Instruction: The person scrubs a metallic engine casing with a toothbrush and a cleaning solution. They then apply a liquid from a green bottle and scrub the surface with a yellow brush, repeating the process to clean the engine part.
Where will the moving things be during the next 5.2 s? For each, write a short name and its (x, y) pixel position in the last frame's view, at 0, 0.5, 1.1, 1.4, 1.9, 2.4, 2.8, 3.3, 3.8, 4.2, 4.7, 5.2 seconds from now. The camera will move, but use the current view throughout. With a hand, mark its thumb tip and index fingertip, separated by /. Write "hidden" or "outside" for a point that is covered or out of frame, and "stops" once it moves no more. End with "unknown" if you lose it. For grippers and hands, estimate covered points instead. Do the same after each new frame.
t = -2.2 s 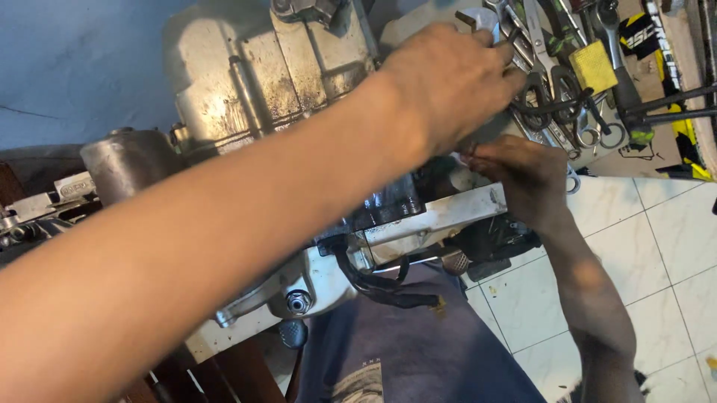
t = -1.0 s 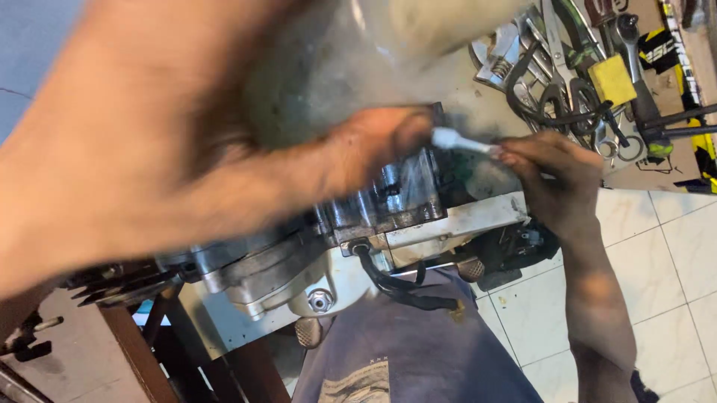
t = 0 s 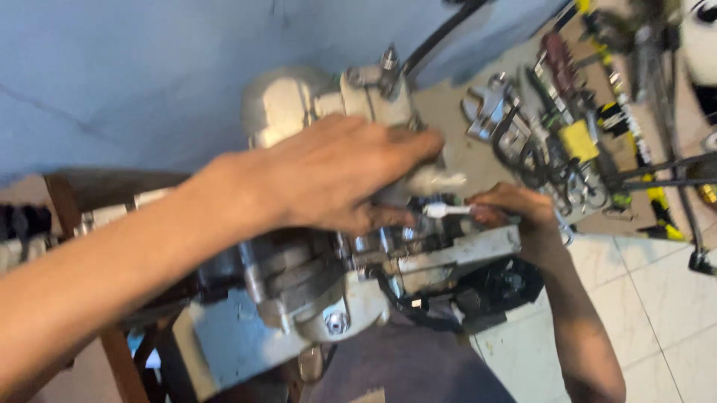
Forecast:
white toothbrush: (462, 209) (461, 197) (461, 197) (462, 198) (442, 197) (413, 207) (400, 201) (421, 205) (447, 253) (468, 231) (481, 221) (508, 181)
clear spray bottle: (387, 174) (354, 140) (330, 142) (317, 143) (314, 149) (297, 139) (309, 136) (310, 147) (308, 141) (324, 131) (328, 108) (331, 100)
left hand: (374, 212)/(419, 149) (368, 192)/(430, 112) (374, 169)/(487, 156) (374, 162)/(458, 173) (384, 178)/(457, 179) (391, 168)/(457, 175) (389, 151)/(455, 154) (392, 177)/(460, 185) (388, 177)/(453, 176) (394, 156)/(460, 175) (427, 132)/(471, 148) (389, 115)/(443, 135)
right hand: (478, 212)/(478, 199) (475, 206)/(472, 188) (483, 202)/(482, 189) (479, 209)/(469, 194) (467, 207)/(459, 183) (446, 223)/(447, 206) (420, 208)/(424, 184) (441, 207)/(452, 190) (460, 232)/(472, 221) (478, 223)/(487, 210) (483, 215)/(495, 203) (514, 181)/(521, 172)

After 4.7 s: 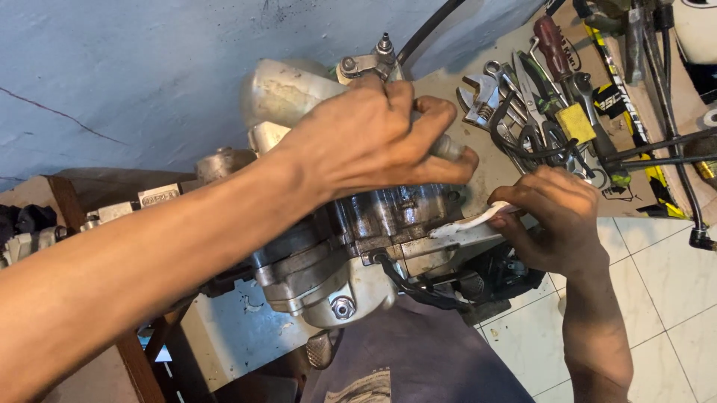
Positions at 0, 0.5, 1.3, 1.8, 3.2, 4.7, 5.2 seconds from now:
white toothbrush: (484, 217) (509, 177) (506, 166) (487, 165) (456, 158) (463, 190) (483, 179)
clear spray bottle: (330, 110) (332, 102) (331, 112) (322, 110) (323, 74) (321, 107) (351, 125)
left hand: (429, 131)/(473, 146) (390, 115)/(444, 133) (423, 123)/(470, 112) (402, 115)/(479, 122) (336, 122)/(285, 19) (326, 145)/(311, 84) (351, 155)/(390, 98)
right hand: (486, 211)/(497, 199) (515, 176)/(522, 168) (509, 168)/(510, 157) (490, 162)/(491, 154) (471, 146)/(469, 157) (473, 173)/(470, 171) (490, 187)/(485, 179)

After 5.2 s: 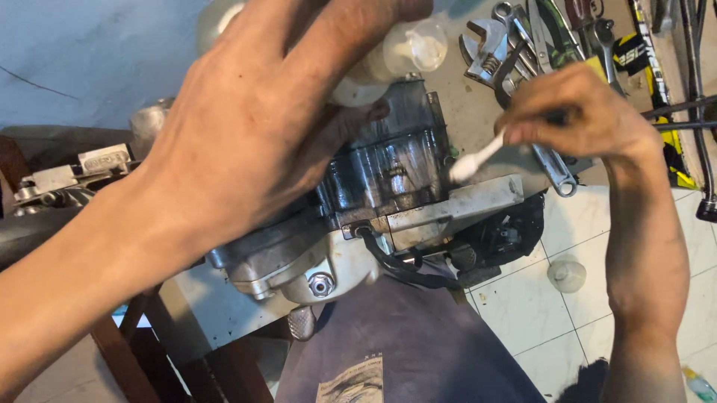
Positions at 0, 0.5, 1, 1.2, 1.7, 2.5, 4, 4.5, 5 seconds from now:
white toothbrush: (493, 147) (467, 158) (463, 147) (488, 195) (485, 200) (481, 182) (463, 211) (406, 178) (513, 66)
clear spray bottle: (347, 62) (374, 55) (345, 84) (347, 80) (352, 87) (338, 88) (357, 102) (320, 87) (269, 105)
left hand: (347, 106)/(401, 18) (358, 100)/(429, 35) (337, 120)/(405, 62) (334, 128)/(401, 65) (352, 123)/(409, 84) (322, 113)/(387, 73) (314, 126)/(396, 81) (278, 85)/(333, 44) (228, 111)/(366, 102)
right hand: (501, 156)/(495, 147) (484, 143)/(482, 143) (488, 141)/(495, 123) (506, 170)/(504, 147) (503, 190)/(510, 163) (506, 150)/(515, 135) (483, 212)/(503, 185) (425, 177)/(451, 153) (547, 87)/(546, 73)

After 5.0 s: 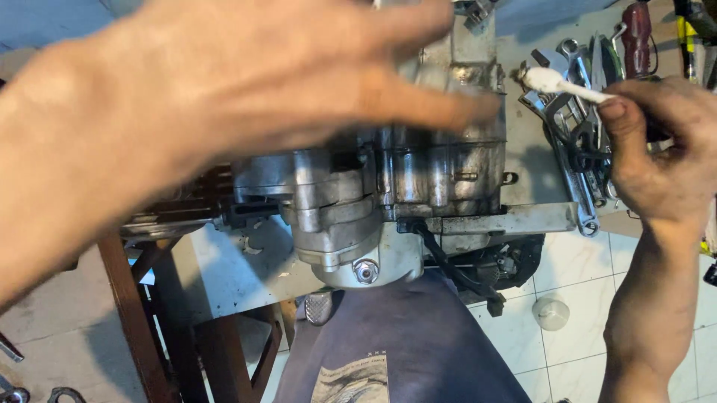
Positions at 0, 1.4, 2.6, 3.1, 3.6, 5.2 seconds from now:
white toothbrush: (588, 94) (567, 134) (483, 228) (502, 218) (459, 213) (452, 213)
clear spray bottle: (392, 62) (324, 114) hidden (471, 83) hidden (463, 78)
left hand: (344, 58)/(493, 81) (429, 173)/(461, 132) unknown
right hand: (619, 121)/(618, 109) (580, 136)/(591, 131) (522, 248)/(508, 220) (544, 224)/(540, 214) (516, 241)/(508, 228) (474, 222)/(480, 199)

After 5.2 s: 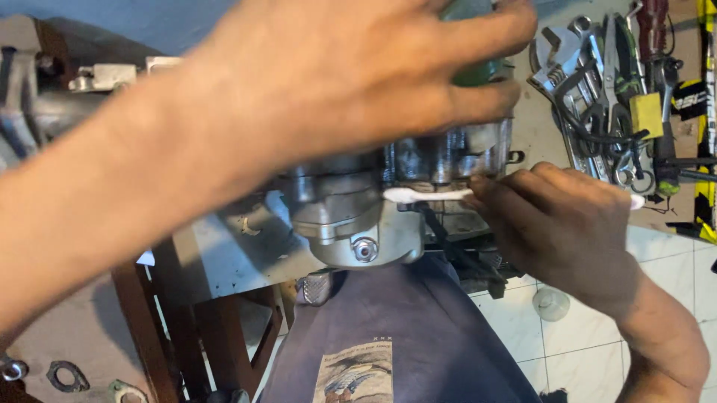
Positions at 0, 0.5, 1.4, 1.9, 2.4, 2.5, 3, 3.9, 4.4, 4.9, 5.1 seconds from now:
white toothbrush: (454, 196) (487, 177) (456, 141) (432, 45) (483, 103) (491, 112) (525, 151) (559, 72) (539, 111) (523, 142) (534, 140)
clear spray bottle: (473, 45) (421, 27) outside outside outside outside (389, 9) (421, 12) (438, 13) outside (352, 9)
right hand: (477, 205)/(483, 182) (500, 198)/(515, 178) (489, 117)/(505, 103) (447, 54)/(475, 38) (496, 97)/(525, 88) (522, 49)/(546, 45) (547, 155)/(543, 140) (561, 91)/(561, 93) (514, 131)/(515, 129) (535, 156)/(536, 156) (544, 152)/(542, 153)

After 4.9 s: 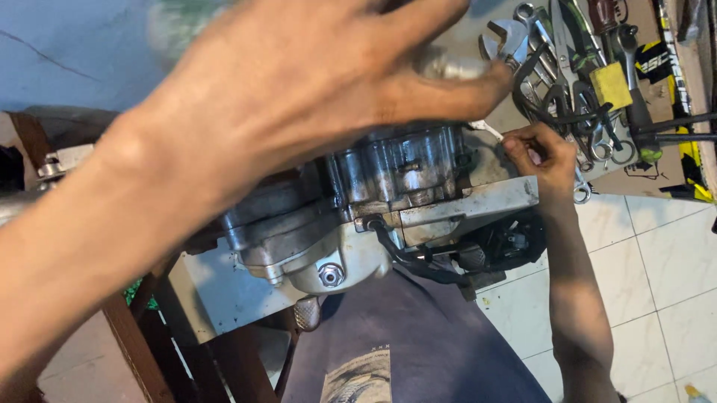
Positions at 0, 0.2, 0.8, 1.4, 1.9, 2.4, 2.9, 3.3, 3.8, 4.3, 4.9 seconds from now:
white toothbrush: (493, 131) (503, 127) (467, 119) hidden hidden hidden hidden hidden hidden hidden hidden
clear spray bottle: (314, 45) (255, 69) (432, 20) (593, 64) (305, 260) hidden hidden hidden hidden hidden hidden
green squeeze bottle with straw nozzle: hidden hidden hidden hidden outside outside outside outside outside outside (417, 290)
left hand: (369, 62)/(501, 71) (329, 81)/(441, 92) (429, 48)/outside (585, 129)/outside (335, 284)/(297, 219) outside outside outside outside outside outside/(252, 247)
right hand: (507, 143)/(510, 143) (515, 137)/(514, 138) (485, 153)/(487, 136) (535, 97)/(599, 24) (495, 115)/(529, 66) unknown

